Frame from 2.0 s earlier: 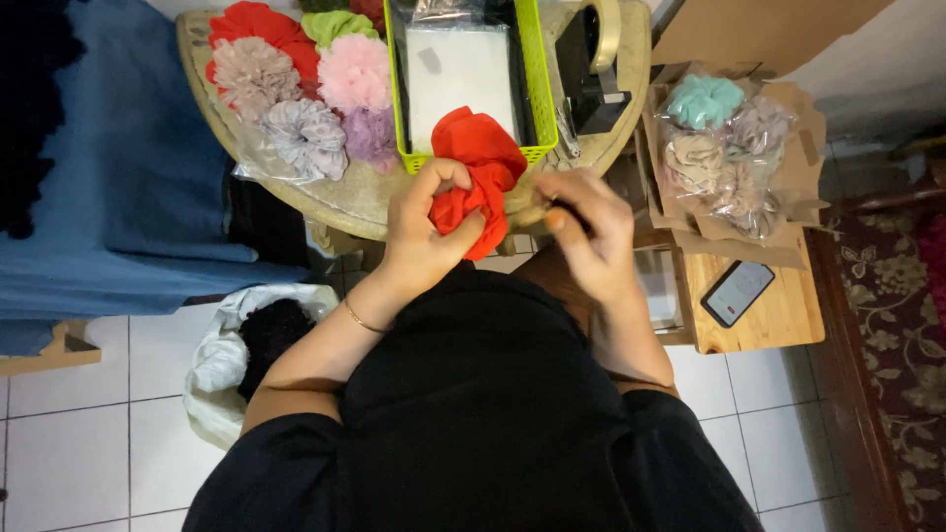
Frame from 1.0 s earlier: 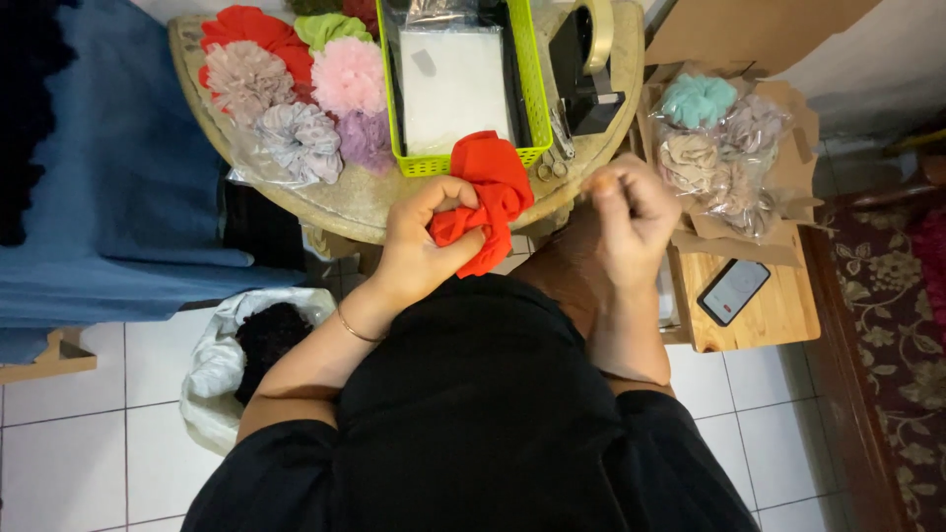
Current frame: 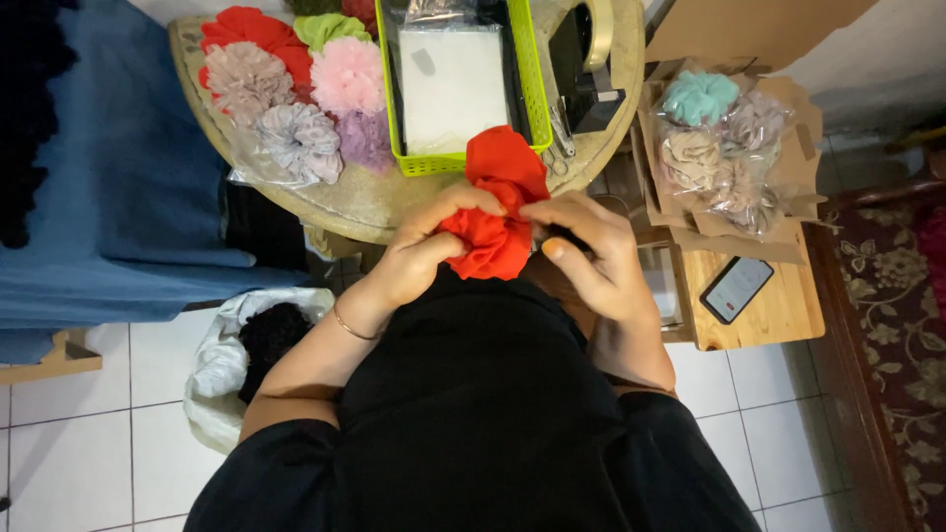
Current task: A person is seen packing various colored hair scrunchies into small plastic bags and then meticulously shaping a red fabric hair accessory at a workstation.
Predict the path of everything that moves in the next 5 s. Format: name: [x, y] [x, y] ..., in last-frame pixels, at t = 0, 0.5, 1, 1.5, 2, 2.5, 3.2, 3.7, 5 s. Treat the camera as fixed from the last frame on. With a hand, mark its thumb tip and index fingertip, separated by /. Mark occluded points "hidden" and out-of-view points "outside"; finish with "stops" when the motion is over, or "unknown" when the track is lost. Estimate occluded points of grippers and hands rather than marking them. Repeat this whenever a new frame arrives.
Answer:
red fabric scrunchie: [498, 207] [494, 202] [485, 207] [486, 198] stops
small black thread snips: [559, 233] [565, 236] [564, 231] [503, 274] [532, 230] [527, 225] [520, 230] [538, 225] [551, 217]
left hand: [460, 243]/[490, 191] [461, 248]/[473, 163] [464, 217]/[459, 138] [467, 214]/[463, 138] [460, 219]/[460, 146] [463, 220]/[449, 140] [470, 205]/[458, 141] [463, 214]/[461, 167] [458, 232]/[464, 230]
right hand: [545, 239]/[525, 207] [543, 234]/[531, 212] [549, 244]/[531, 209] [499, 277]/[476, 255] [521, 228]/[510, 215] [508, 225]/[502, 200] [513, 233]/[499, 212] [525, 224]/[513, 205] [533, 214]/[526, 199]

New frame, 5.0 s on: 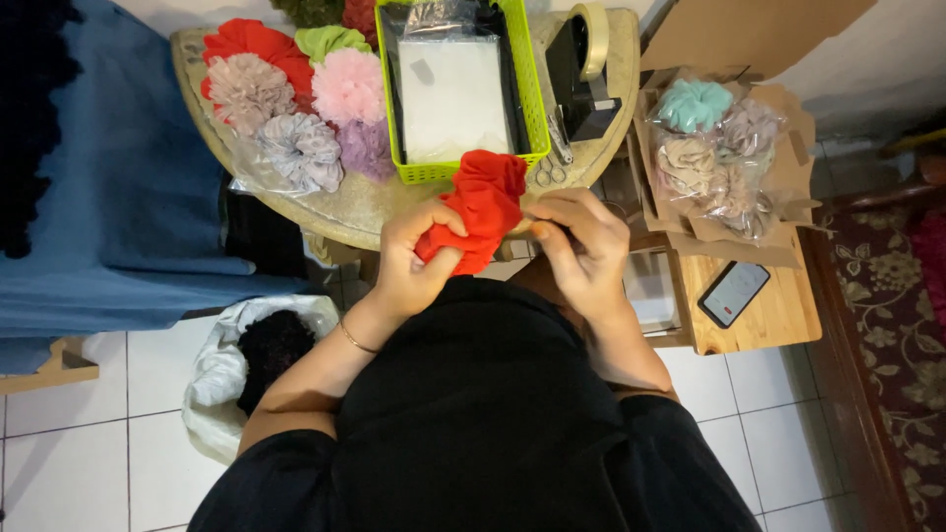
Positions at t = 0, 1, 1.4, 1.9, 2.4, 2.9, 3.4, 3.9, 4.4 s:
small black thread snips: [550, 225] [512, 235] [513, 232] [522, 233] [517, 235] [484, 263] [523, 235] [513, 236] [525, 228]
left hand: [458, 240]/[464, 237] [463, 227]/[447, 244] [457, 226]/[443, 217] [464, 230]/[473, 216] [462, 231]/[469, 226] [464, 214]/[441, 236] [463, 215]/[439, 168] [468, 230]/[464, 205] [467, 231]/[474, 221]
right hand: [532, 222]/[525, 207] [501, 239]/[490, 219] [498, 236]/[496, 212] [506, 232]/[494, 211] [509, 238]/[496, 211] [478, 265]/[466, 239] [508, 231]/[501, 219] [505, 237]/[493, 217] [511, 230]/[499, 210]

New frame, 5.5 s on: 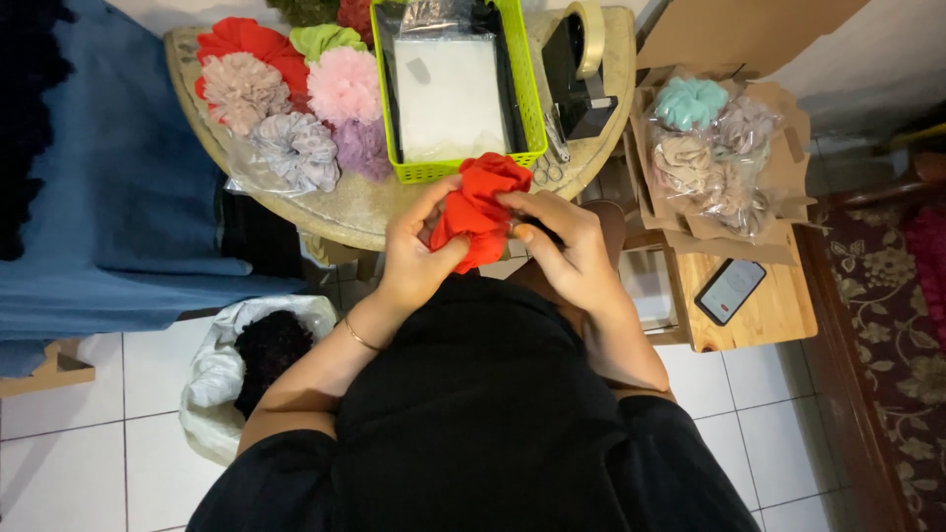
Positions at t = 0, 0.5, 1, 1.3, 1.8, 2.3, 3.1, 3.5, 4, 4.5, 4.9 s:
red fabric scrunchie: [479, 208] [478, 219] [477, 220] [477, 206] [484, 223] [485, 235] [464, 186] [465, 189] [469, 208] stops
small black thread snips: [532, 225] [506, 244] [527, 230] [539, 228] [520, 230] [541, 230] [514, 232] [524, 228] [528, 228] [498, 257] [522, 230]
left hand: [470, 231]/[463, 174] [464, 218]/[461, 183] [468, 216]/[459, 182] [468, 221]/[457, 201] [469, 224]/[453, 222] [454, 223]/[460, 196] [470, 216]/[445, 150] [460, 216]/[441, 150] [448, 224]/[443, 153] [445, 212]/[444, 168] [458, 216]/[447, 156]
right hand: [515, 221]/[502, 195] [497, 245]/[479, 225] [516, 231]/[504, 219] [524, 240]/[506, 209] [509, 235]/[502, 208] [530, 232]/[513, 212] [506, 238]/[493, 215] [509, 224]/[501, 205] [508, 226]/[499, 207] [485, 254]/[470, 235] [506, 231]/[496, 215]

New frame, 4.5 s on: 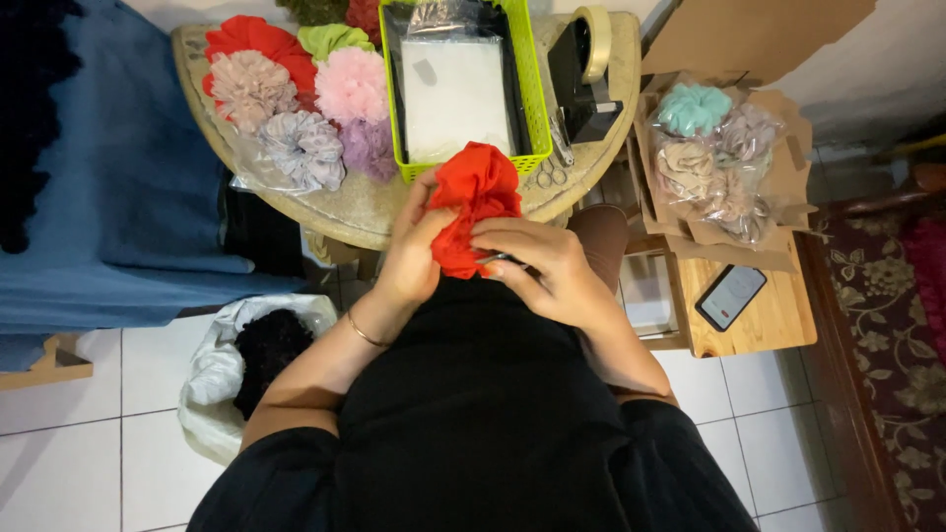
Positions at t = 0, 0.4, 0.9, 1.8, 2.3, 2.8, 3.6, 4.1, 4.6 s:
red fabric scrunchie: [475, 207] [473, 205] [474, 203] [465, 192] [462, 185] [462, 184] [467, 197] [471, 193] [461, 188]
small black thread snips: [503, 259] [526, 232] [518, 240] [502, 256] [507, 246] [498, 223] [493, 255] [524, 219] [500, 217]
left hand: [449, 214]/[448, 170] [462, 218]/[452, 158] [476, 219]/[460, 158] [425, 181]/[427, 142] [445, 195]/[417, 134] [471, 208]/[433, 143] [456, 203]/[434, 150] [477, 218]/[451, 152] [470, 219]/[437, 152]
right hand: [489, 256]/[475, 236] [511, 233]/[500, 217] [497, 210]/[495, 193] [492, 255]/[475, 238] [493, 252]/[481, 229] [493, 224]/[488, 209] [478, 258]/[471, 236] [509, 216]/[504, 204] [487, 218]/[478, 197]

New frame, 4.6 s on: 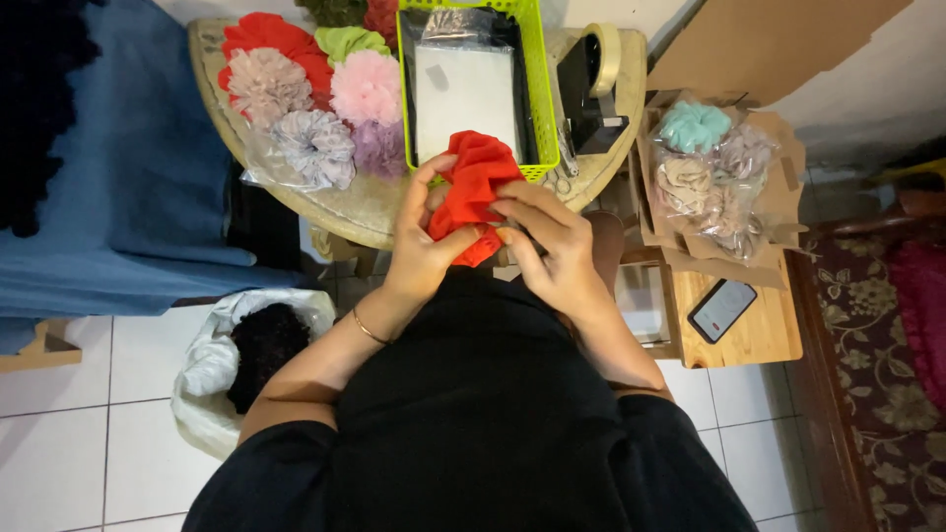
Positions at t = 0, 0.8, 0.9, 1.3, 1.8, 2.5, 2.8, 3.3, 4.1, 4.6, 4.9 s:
red fabric scrunchie: [475, 195] [479, 209] [478, 211] [480, 213] [478, 208] [484, 211] [481, 209] [487, 206] [487, 219] [473, 200] [471, 198]
small black thread snips: [513, 226] [530, 240] [529, 243] [535, 247] [518, 255] [506, 261] [518, 243] [515, 256] [538, 241] [520, 243] [504, 227]
left hand: [480, 225]/[451, 159] [451, 190]/[459, 154] [453, 195]/[459, 156] [464, 230]/[453, 173] [480, 222]/[460, 176] [475, 218]/[459, 163] [481, 220]/[463, 167] [471, 226]/[474, 205] [472, 228]/[468, 221] [476, 224]/[486, 224] [477, 226]/[486, 227]
right hand: [501, 226]/[492, 205] [522, 244]/[510, 220] [519, 247]/[510, 222] [527, 252]/[516, 228] [505, 260]/[498, 239] [500, 263]/[489, 242] [509, 247]/[506, 233] [505, 258]/[498, 238] [526, 240]/[523, 220] [510, 243]/[511, 224] [503, 225]/[502, 210]

